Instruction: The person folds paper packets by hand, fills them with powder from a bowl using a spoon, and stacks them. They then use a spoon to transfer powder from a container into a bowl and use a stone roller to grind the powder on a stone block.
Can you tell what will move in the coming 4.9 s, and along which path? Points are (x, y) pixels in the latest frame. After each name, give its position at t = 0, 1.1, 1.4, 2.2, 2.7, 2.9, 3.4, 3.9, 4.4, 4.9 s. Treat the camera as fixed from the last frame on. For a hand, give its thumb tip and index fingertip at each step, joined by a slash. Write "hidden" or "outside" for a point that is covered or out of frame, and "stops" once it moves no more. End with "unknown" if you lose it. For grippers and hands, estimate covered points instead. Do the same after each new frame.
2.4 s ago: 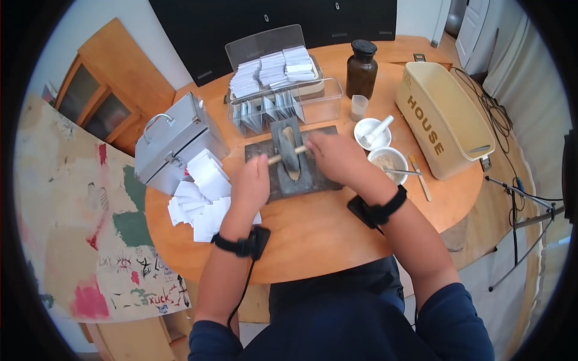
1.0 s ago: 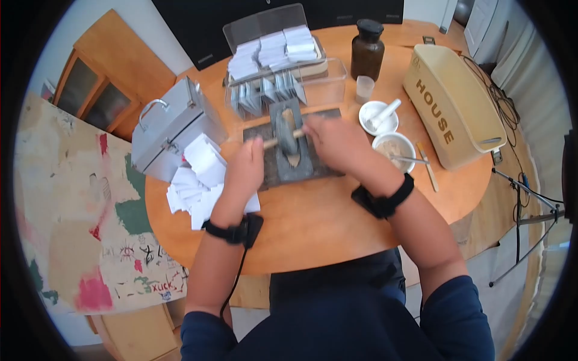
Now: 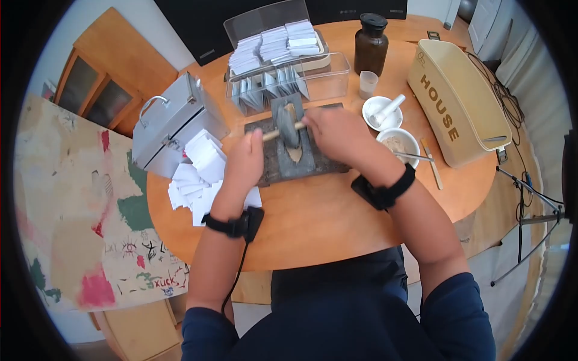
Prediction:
left hand: (258, 132)/(258, 149) (258, 128)/(257, 149) (258, 125)/(257, 144) (258, 140)/(257, 160) (261, 133)/(263, 153) (265, 132)/(266, 152) (265, 129)/(266, 148) (263, 120)/(264, 140) (263, 126)/(263, 145) (258, 114)/(261, 137)
right hand: (306, 121)/(314, 125) (304, 117)/(313, 124) (305, 117)/(313, 123) (307, 128)/(315, 134) (306, 118)/(314, 124) (312, 116)/(319, 123) (317, 121)/(323, 128) (313, 115)/(321, 123) (315, 119)/(323, 128) (312, 110)/(320, 118)

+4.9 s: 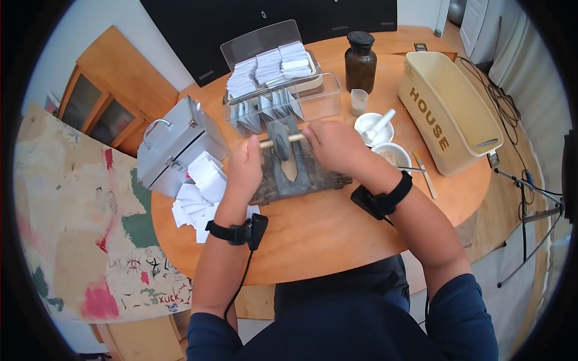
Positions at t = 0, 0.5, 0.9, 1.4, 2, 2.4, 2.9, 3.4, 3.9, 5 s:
grey stone roller wheel with wooden handle: (281, 140) (280, 128) (277, 132) (285, 156) (285, 150) (287, 156) (285, 151) (286, 146) (287, 146) (281, 123)
left hand: (255, 137)/(259, 158) (254, 124)/(258, 144) (252, 130)/(257, 152) (262, 154)/(262, 173) (262, 148)/(263, 166) (262, 152)/(264, 172) (263, 151)/(264, 168) (260, 143)/(265, 162) (260, 144)/(268, 160) (249, 119)/(257, 137)
right hand: (304, 131)/(313, 138) (303, 121)/(310, 129) (302, 123)/(308, 131) (308, 142)/(317, 148) (309, 138)/(316, 144) (309, 142)/(318, 150) (308, 145)/(319, 152) (307, 138)/(317, 143) (306, 137)/(318, 141) (301, 114)/(311, 122)

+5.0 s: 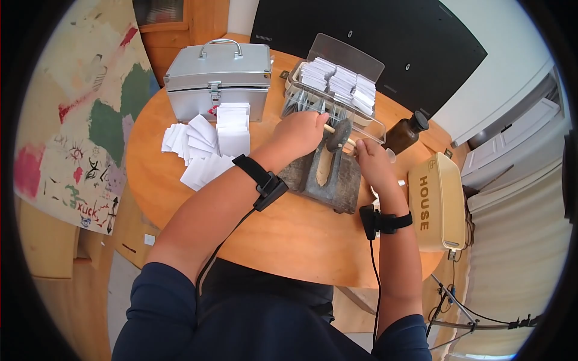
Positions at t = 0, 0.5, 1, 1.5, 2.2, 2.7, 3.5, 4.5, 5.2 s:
grey stone roller wheel with wooden handle: (340, 135) (332, 154) (334, 145) (335, 138) (337, 139) (326, 167) (329, 155) (324, 161) (327, 156)
left hand: (325, 114)/(312, 130) (318, 132)/(306, 146) (316, 124)/(305, 140) (320, 121)/(308, 136) (321, 124)/(309, 136) (312, 157)/(293, 167) (313, 143)/(297, 153) (305, 147)/(290, 158) (310, 142)/(294, 153)
right hand: (357, 141)/(355, 151) (350, 156)/(350, 165) (351, 148)/(351, 157) (354, 143)/(354, 152) (358, 143)/(357, 152) (351, 168)/(351, 176) (354, 160)/(351, 168) (351, 164)/(348, 172) (352, 159)/(350, 168)

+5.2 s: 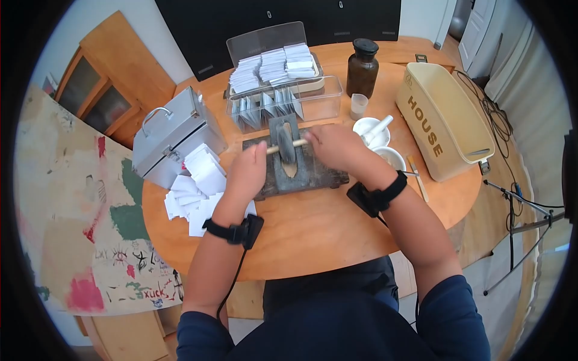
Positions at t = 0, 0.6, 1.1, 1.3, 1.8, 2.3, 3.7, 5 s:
grey stone roller wheel with wooden handle: (285, 145) (283, 140) (286, 151) (284, 141) (285, 153) (285, 156) (284, 139) (289, 116)
left hand: (261, 144)/(259, 160) (259, 143)/(258, 161) (261, 147)/(258, 164) (261, 140)/(258, 157) (260, 149)/(258, 166) (261, 156)/(260, 174) (256, 139)/(255, 156) (250, 107)/(252, 126)
right hand: (306, 134)/(315, 142) (304, 133)/(311, 140) (308, 138)/(314, 146) (306, 134)/(312, 143) (306, 142)/(314, 148) (307, 145)/(314, 152) (302, 132)/(308, 140) (305, 110)/(312, 123)

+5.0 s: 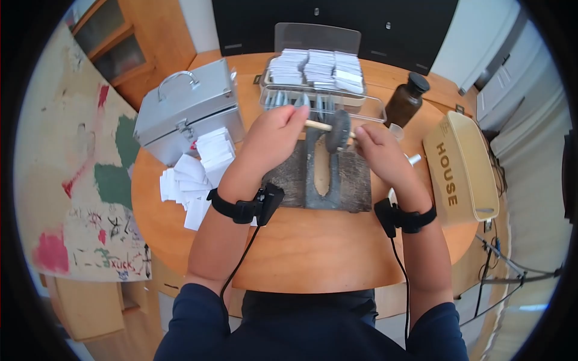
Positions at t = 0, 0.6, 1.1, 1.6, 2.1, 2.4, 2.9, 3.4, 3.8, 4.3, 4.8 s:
grey stone roller wheel with wooden handle: (338, 131) (328, 133) (324, 154) (325, 169) (323, 155) (319, 160) (321, 163) (320, 159) (322, 154) (324, 158) (319, 168)
left hand: (303, 108)/(294, 128) (293, 122)/(283, 133) (297, 151)/(285, 158) (300, 166)/(288, 175) (299, 161)/(288, 170) (292, 160)/(283, 172) (294, 154)/(289, 172) (295, 155)/(288, 174) (297, 151)/(287, 166) (304, 149)/(293, 167) (298, 158)/(290, 175)
right hand: (356, 129)/(355, 144) (343, 127)/(345, 142) (344, 146)/(352, 157) (348, 157)/(355, 167) (346, 153)/(351, 161) (347, 159)/(350, 168) (348, 155)/(346, 164) (347, 155)/(347, 166) (350, 155)/(349, 163) (354, 157)/(354, 166) (354, 161)/(355, 169)

